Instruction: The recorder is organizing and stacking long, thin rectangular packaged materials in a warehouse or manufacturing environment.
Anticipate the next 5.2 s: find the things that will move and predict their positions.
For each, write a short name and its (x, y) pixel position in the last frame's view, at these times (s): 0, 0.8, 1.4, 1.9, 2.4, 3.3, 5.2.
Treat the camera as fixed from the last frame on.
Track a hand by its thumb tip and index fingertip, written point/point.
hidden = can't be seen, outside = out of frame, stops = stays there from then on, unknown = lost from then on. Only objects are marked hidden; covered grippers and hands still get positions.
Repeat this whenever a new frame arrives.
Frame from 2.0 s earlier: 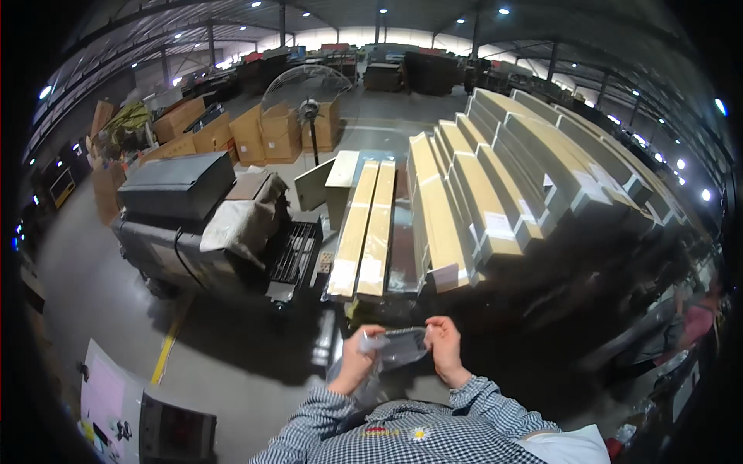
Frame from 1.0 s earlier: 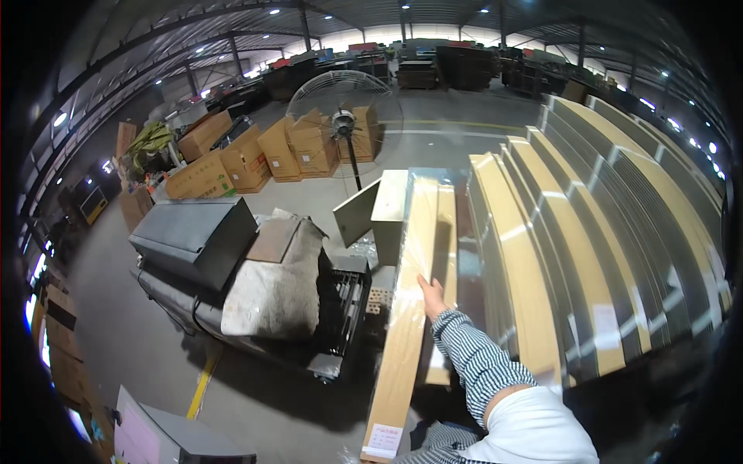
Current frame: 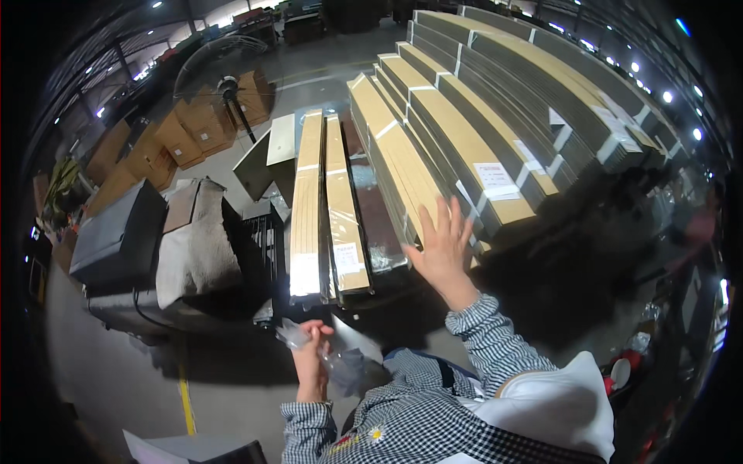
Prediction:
bunch of clear plastic sleeves: (340, 363) (426, 363) (454, 318) (454, 313) (480, 356) (463, 356) (432, 292)
long tan strapped bundle: (401, 162) (401, 162) (401, 162) (401, 162) (401, 162) (401, 162) (448, 168)
left hand: (318, 326)/(322, 324) (382, 303)/(397, 305) (422, 275)/(418, 269) (431, 285)/(419, 272) (457, 328)/(463, 335) (439, 360)/(449, 345) (434, 294)/(436, 282)
right hand: (412, 247)/(424, 210) (439, 344)/(445, 335) (464, 289)/(466, 277) (469, 263)/(465, 263) (515, 325)/(511, 340) (502, 334)/(499, 330) (467, 286)/(463, 288)

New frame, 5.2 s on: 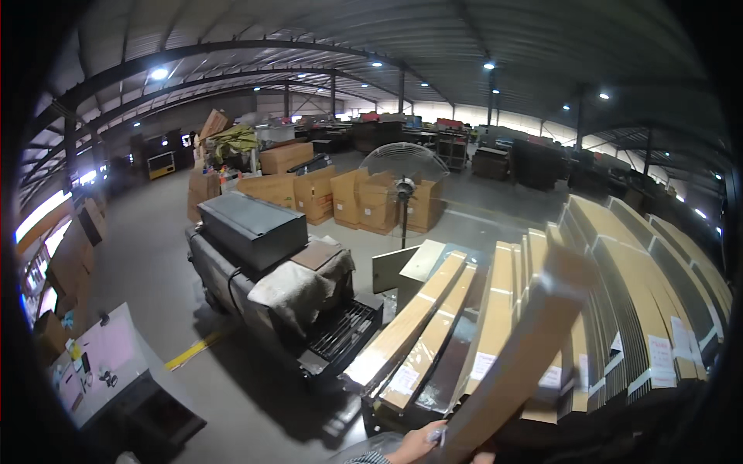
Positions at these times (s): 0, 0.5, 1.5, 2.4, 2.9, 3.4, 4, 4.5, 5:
bunch of clear plastic sleeves: (437, 438) (388, 455) (308, 419) (344, 401) (315, 434) (333, 457) outside outside outside
long tan strapped bundle: (522, 354) (409, 451) (445, 320) (426, 319) (432, 321) stops
long tan strapped bundle: (496, 316) (496, 316) (496, 316) (496, 316) (494, 306) (478, 352) (483, 398) stops
left hand: (436, 440)/(446, 433) (393, 448)/(399, 427) (318, 386)/(318, 379) (347, 386)/(342, 384) (325, 405)/(329, 407) (330, 411)/(338, 417) (406, 455)/(401, 447) (405, 459)/(404, 454) outside
right hand: (470, 454)/(466, 454) (439, 449)/(440, 444) (451, 314)/(464, 316) (444, 310)/(454, 306) (480, 378)/(497, 365) (433, 444)/(452, 426) outside outside outside

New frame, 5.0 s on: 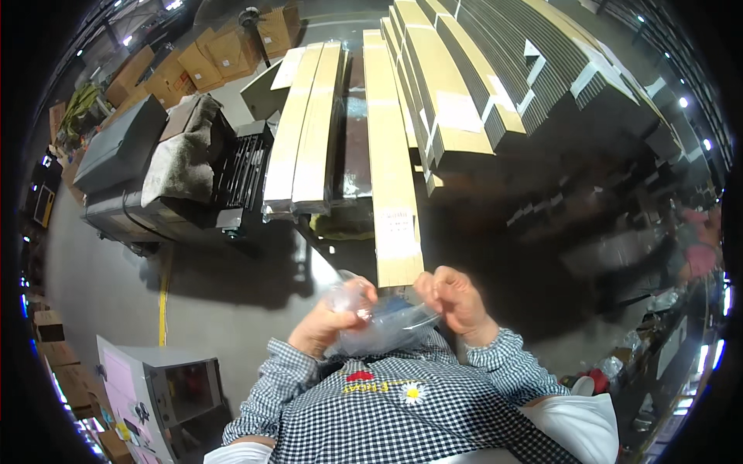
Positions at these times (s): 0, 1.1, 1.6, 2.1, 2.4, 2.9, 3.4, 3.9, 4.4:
bunch of clear plastic sleeves: (383, 322) (381, 280) (365, 245) (364, 239) (362, 239) (330, 260) (136, 314) (282, 315) (276, 270)
long tan strapped bundle: (390, 145) (387, 123) (382, 115) (377, 100) (391, 113) (361, 250) (282, 276) (276, 124) (273, 117)
left hand: (361, 311)/(373, 295) (365, 246)/(374, 238) (371, 228)/(376, 218) (372, 240)/(372, 237) (365, 233)/(366, 228) (334, 254)/(331, 233) (135, 311)/(128, 269) (269, 305)/(271, 302) (271, 255)/(271, 255)
right hand: (442, 285)/(439, 298) (428, 237)/(427, 233) (424, 220)/(425, 219) (414, 236)/(410, 241) (415, 237)/(414, 237) (389, 234)/(385, 227) (330, 277)/(320, 274) (275, 108)/(284, 109) (285, 101)/(296, 105)

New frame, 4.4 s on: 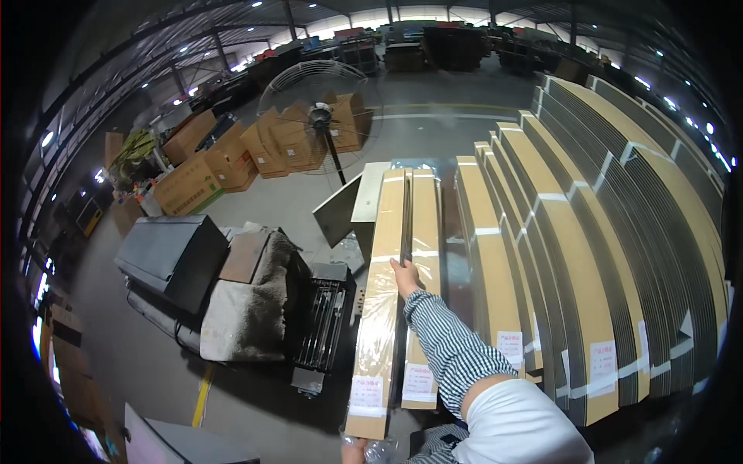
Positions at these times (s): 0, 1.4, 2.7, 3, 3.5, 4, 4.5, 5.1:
bunch of clear plastic sleeves: (374, 450) outside outside outside outside outside outside hidden
long tan strapped bundle: (571, 244) (571, 244) (561, 305) (540, 291) (543, 317) (526, 250) (503, 441) (448, 428)
left hand: (369, 436)/(368, 433) outside outside (541, 442)/(538, 440) (530, 460)/(535, 451) (507, 463)/(506, 453) outside unknown
right hand: (391, 259)/(401, 260) outside (596, 453)/(595, 452) (595, 426)/(596, 420) (588, 439)/(579, 454) (537, 448)/(540, 442) (547, 452)/(548, 449) outside

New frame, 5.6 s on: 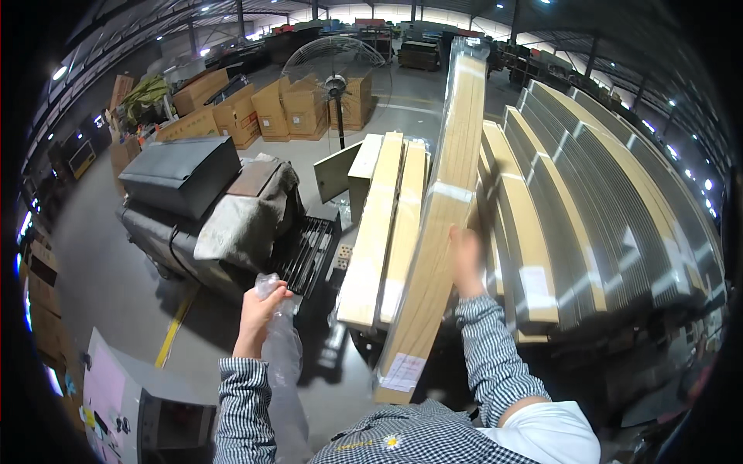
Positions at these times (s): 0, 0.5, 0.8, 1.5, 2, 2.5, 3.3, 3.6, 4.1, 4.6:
bunch of clear plastic sleeves: (282, 354) (306, 283) (338, 268) (342, 282) (345, 324) (409, 388) (456, 450) outside (497, 427) (484, 414)
long tan strapped bundle: (375, 220) (382, 210) (383, 206) (384, 202) (372, 201) stops
long tan strapped bundle: (445, 226) (418, 244) (423, 242) (425, 232) (406, 209) stops
long tan strapped bundle: (519, 215) (519, 215) (519, 215) (519, 215) (519, 215) (521, 219) (548, 304) (548, 304) (559, 294) (552, 303)
left hand: (284, 289)/(285, 285) (375, 251)/(368, 235) (368, 241)/(365, 230) (364, 247)/(366, 247) (340, 297)/(339, 294) (405, 328)/(407, 318) (447, 414)/(443, 414) (470, 442)/(477, 440) (506, 411)/(504, 410) (504, 389)/(502, 388)
right hand: (453, 229)/(452, 227) (418, 231)/(420, 230) (426, 227)/(425, 232) (428, 223)/(422, 229) (419, 274)/(423, 252) (515, 303)/(535, 279) (512, 437)/(503, 443) (534, 452)/(531, 454) (546, 403)/(544, 403) (548, 383)/(546, 384)

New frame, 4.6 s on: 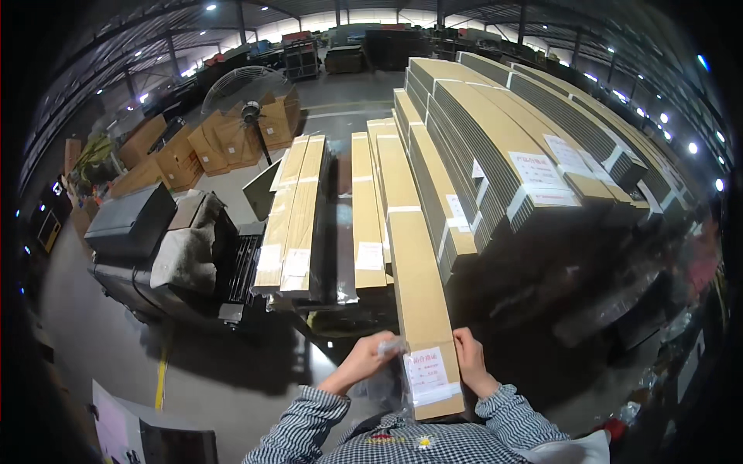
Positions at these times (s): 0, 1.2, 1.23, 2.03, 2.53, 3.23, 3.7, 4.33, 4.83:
bunch of clear plastic sleeves: (383, 377) (335, 383) (335, 384) (255, 396) (250, 323) (251, 358) (273, 368) (336, 395) (324, 389)
long tan strapped bundle: (412, 255) (365, 362) (364, 363) (269, 224) (273, 213) (268, 210) stops
long tan strapped bundle: hidden (399, 202) (399, 202) (399, 202) (399, 202) (399, 202) (395, 197) (329, 267) (329, 267)
left hand: (395, 350)/(396, 350) (352, 373)/(352, 363) (352, 377)/(351, 368) (253, 370)/(239, 353) (256, 317)/(251, 300) (240, 318)/(238, 312) (243, 315)/(258, 307) (330, 356)/(331, 361) (311, 358)/(315, 356)
right hand: (453, 340)/(452, 341) (390, 336)/(390, 332) (390, 336)/(391, 332) (270, 299)/(277, 284) (284, 202)/(289, 198) (331, 244)/(344, 224) (402, 299)/(411, 272) (376, 370)/(375, 376) (365, 338)/(378, 329)

